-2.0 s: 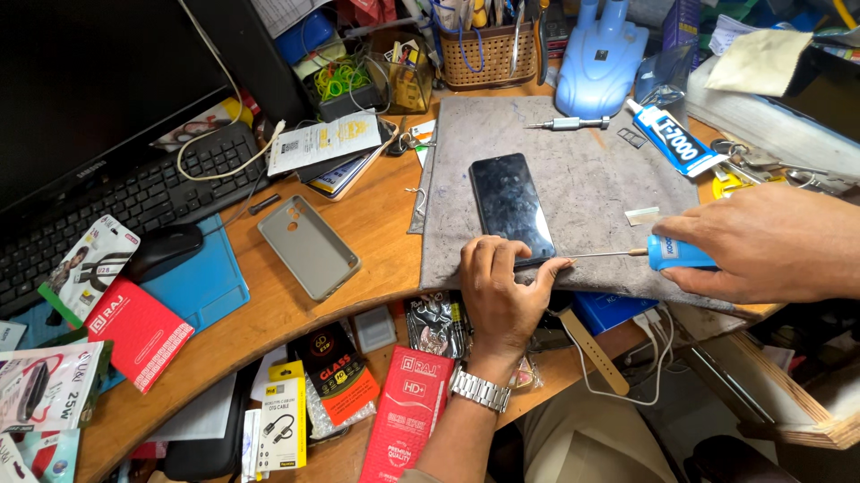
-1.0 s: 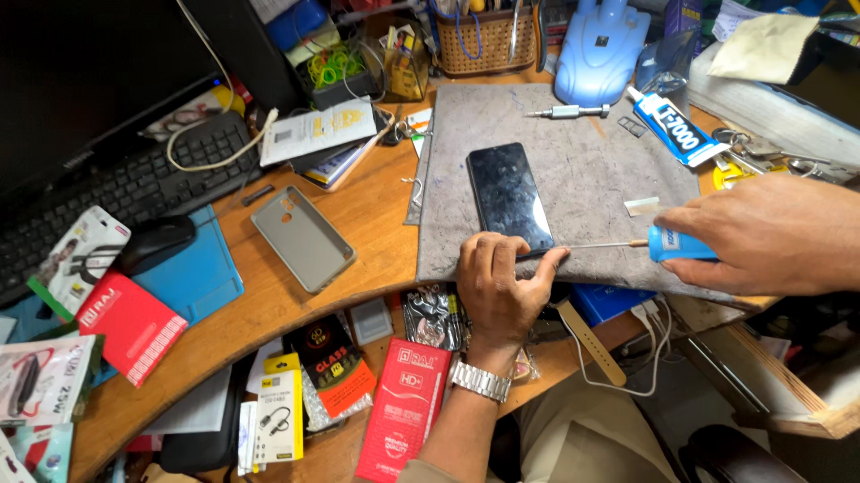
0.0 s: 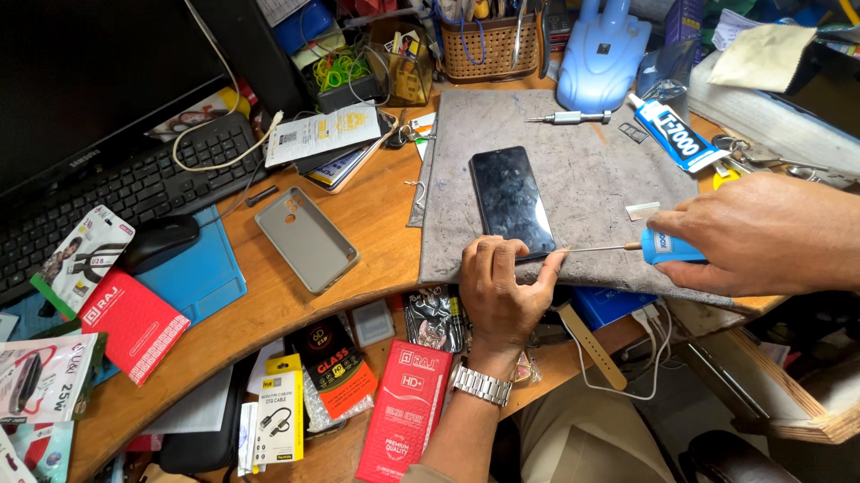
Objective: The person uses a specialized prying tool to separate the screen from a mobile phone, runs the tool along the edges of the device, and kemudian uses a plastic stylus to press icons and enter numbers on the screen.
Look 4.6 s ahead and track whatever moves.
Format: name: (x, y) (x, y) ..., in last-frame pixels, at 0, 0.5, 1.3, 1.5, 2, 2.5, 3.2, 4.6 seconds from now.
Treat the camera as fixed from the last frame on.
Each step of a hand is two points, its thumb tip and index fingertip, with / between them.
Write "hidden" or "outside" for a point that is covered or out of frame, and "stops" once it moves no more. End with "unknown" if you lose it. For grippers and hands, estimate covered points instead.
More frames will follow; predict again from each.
blue electric glue remover tool: (675, 247) (666, 248) (647, 252) (639, 253) (622, 258) (632, 304) (603, 360) (604, 366)
left hand: (562, 253)/(523, 252) (561, 255)/(519, 250) (555, 257)/(510, 249) (554, 258)/(509, 248) (554, 259)/(504, 246) (513, 285)/(466, 248) (530, 249)/(492, 259) (522, 275)/(488, 250)
right hand: (668, 273)/(659, 218) (659, 276)/(663, 229) (645, 278)/(649, 238) (640, 279)/(644, 240) (627, 282)/(638, 246) (602, 319)/(610, 270) (582, 349)/(590, 350) (585, 353)/(591, 372)

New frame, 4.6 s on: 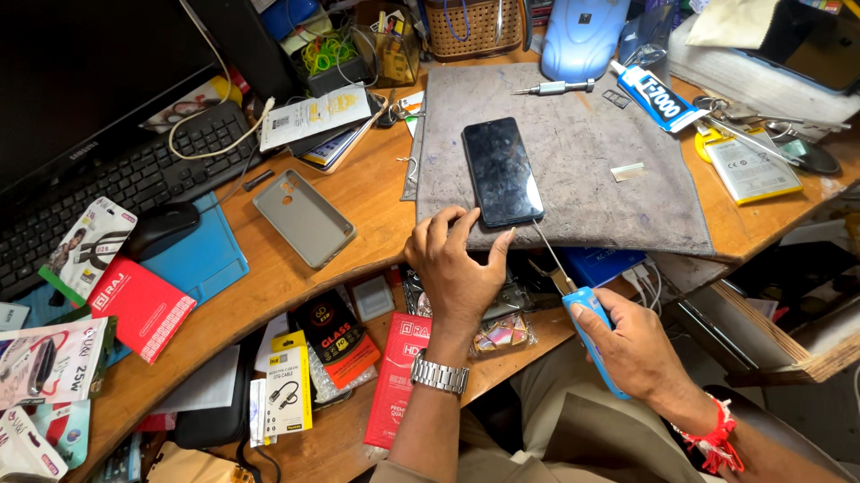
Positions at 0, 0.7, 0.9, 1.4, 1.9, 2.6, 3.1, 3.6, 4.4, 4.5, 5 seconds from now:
blue electric glue remover tool: (593, 319) (591, 324) (593, 323) (583, 313) (628, 297) (657, 247) (670, 218) (569, 155) stops
thin metal prying pick: (752, 140) (752, 140) (752, 140) (752, 140) (752, 140) (752, 140) (752, 140) (752, 140) (649, 176) (613, 187) (605, 196)
left hand: (511, 238)/(478, 216) (513, 244)/(481, 222) (514, 244)/(481, 222) (513, 238)/(481, 217) (534, 221)/(529, 213) (488, 206)/(482, 217) (524, 222)/(507, 210) (528, 229)/(537, 213) (460, 187)/(448, 209) (475, 197)/(454, 214) (483, 206)/(469, 186)
right hand: (575, 308)/(582, 327) (572, 315)/(580, 329) (574, 312)/(580, 324) (565, 303)/(567, 302) (621, 279)/(612, 283) (631, 257)/(646, 226) (642, 210)/(653, 203) (564, 169)/(579, 132) (614, 199)/(612, 186) (584, 203)/(581, 192) (575, 209)/(575, 202)

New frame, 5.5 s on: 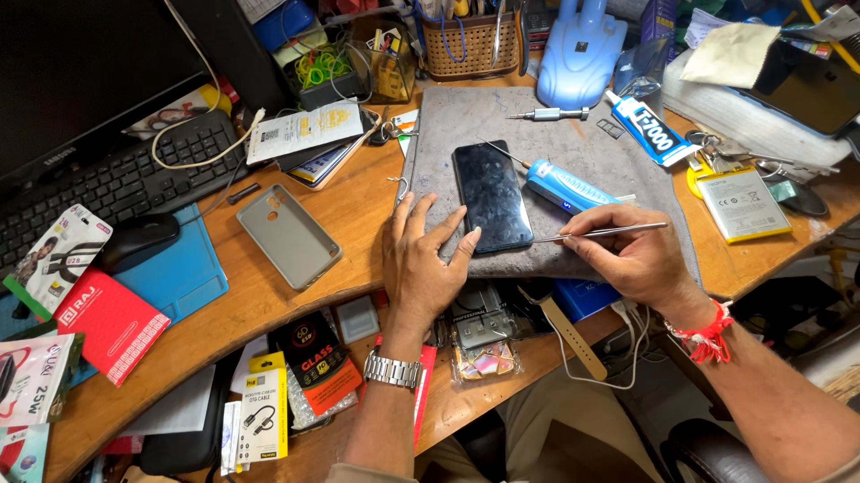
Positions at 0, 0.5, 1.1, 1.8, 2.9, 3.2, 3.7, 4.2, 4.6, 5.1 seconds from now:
thin metal prying pick: (603, 233) (592, 233) (581, 237) (564, 242) (575, 238) (578, 238) (577, 236) (553, 248) (541, 251) (557, 246)
right hand: (570, 243)/(572, 235) (560, 246)/(559, 239) (558, 249)/(557, 243) (544, 250)/(541, 242) (552, 246)/(557, 244) (553, 245)/(558, 244) (551, 245)/(555, 241) (535, 255)/(539, 250) (527, 259)/(528, 255) (534, 250)/(539, 248)

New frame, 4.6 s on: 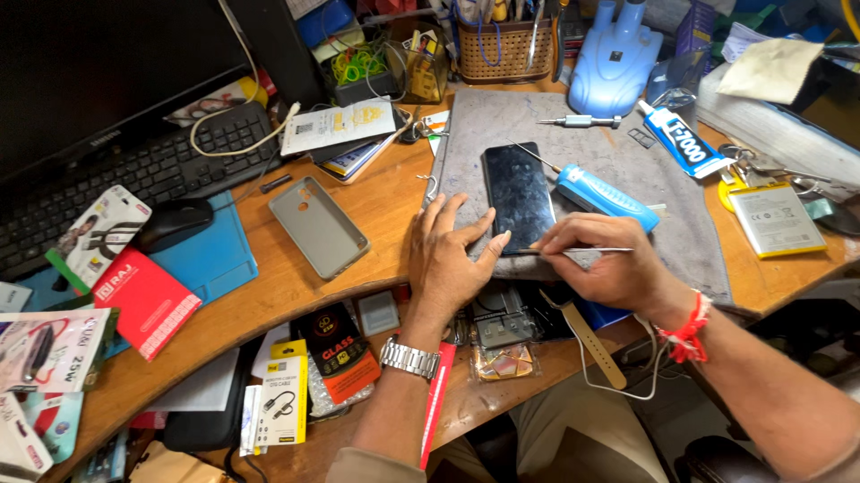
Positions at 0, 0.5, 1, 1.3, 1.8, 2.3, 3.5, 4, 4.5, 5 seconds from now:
thin metal prying pick: (575, 250) (595, 247) (586, 247) (585, 254) (593, 245) (596, 246) (582, 246) (587, 247) (566, 256) (639, 241)
right hand: (554, 260)/(556, 255) (562, 251)/(567, 249) (556, 253)/(559, 250) (557, 257)/(562, 255) (560, 250)/(565, 248) (555, 256)/(561, 253) (551, 254)/(556, 251) (550, 255)/(556, 252) (541, 259)/(547, 257) (604, 246)/(605, 244)

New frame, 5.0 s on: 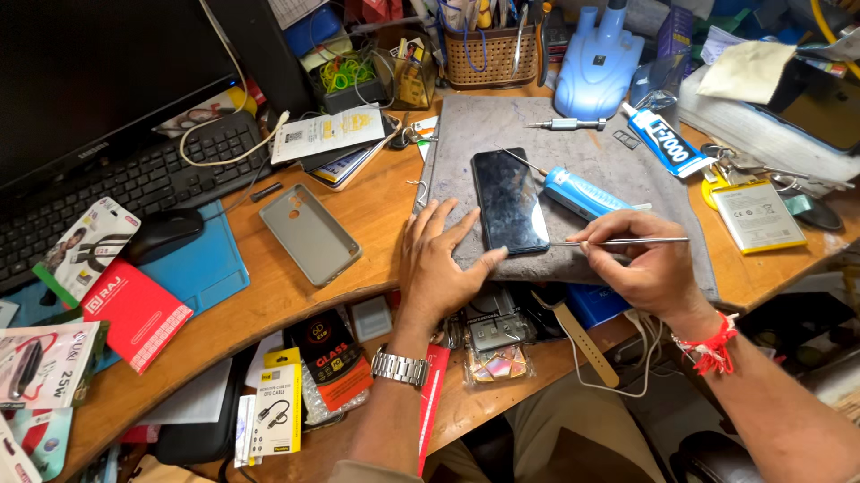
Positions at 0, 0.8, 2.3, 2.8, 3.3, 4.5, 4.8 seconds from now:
thin metal prying pick: (622, 241) (608, 245) (545, 256) (580, 237) (567, 237) (601, 243) (604, 260)
left hand: (502, 256)/(477, 214) (503, 266)/(487, 220) (500, 268)/(488, 223) (484, 264)/(478, 232) (481, 258)/(478, 245) (505, 270)/(509, 260) (500, 220)/(488, 179)
right hand: (588, 248)/(590, 246) (573, 250)/(578, 248) (523, 264)/(528, 259) (549, 253)/(546, 243) (541, 250)/(539, 244) (561, 247)/(563, 243) (567, 259)/(570, 254)

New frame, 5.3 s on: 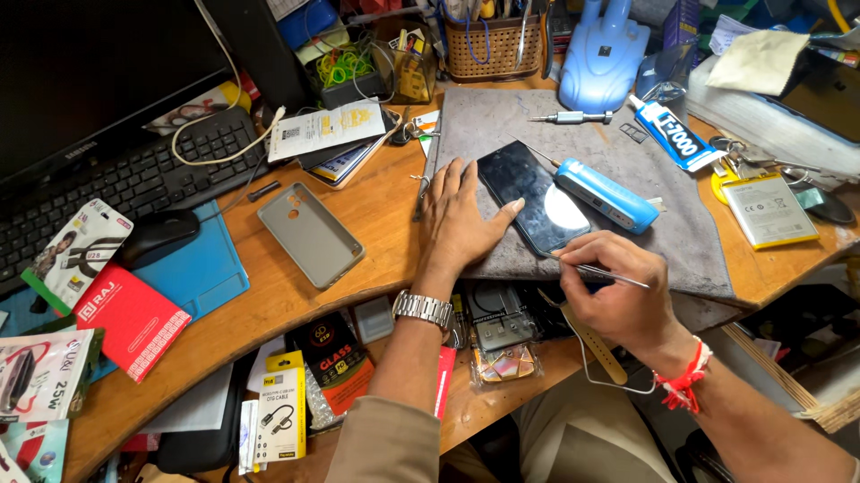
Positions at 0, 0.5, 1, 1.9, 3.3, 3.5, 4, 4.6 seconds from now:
black smartphone: (533, 199) (529, 198) (527, 203) (528, 200) (507, 185) stops
thin metal prying pick: (599, 272) (582, 274) (591, 287) (592, 281) (530, 210) (535, 210) (512, 191) (507, 184)
left hand: (519, 205)/(467, 161) (518, 209)/(471, 157) (521, 211)/(462, 163) (521, 212)/(463, 161) (459, 158)/(464, 166) (459, 156)/(465, 165) (461, 160)/(468, 165) (462, 163)/(466, 166)
right hand: (565, 263)/(571, 261) (550, 262)/(558, 259) (559, 273)/(567, 269) (558, 263)/(565, 262) (506, 206)/(512, 204) (506, 203)/(513, 201) (492, 192)/(500, 190) (489, 186)/(497, 183)

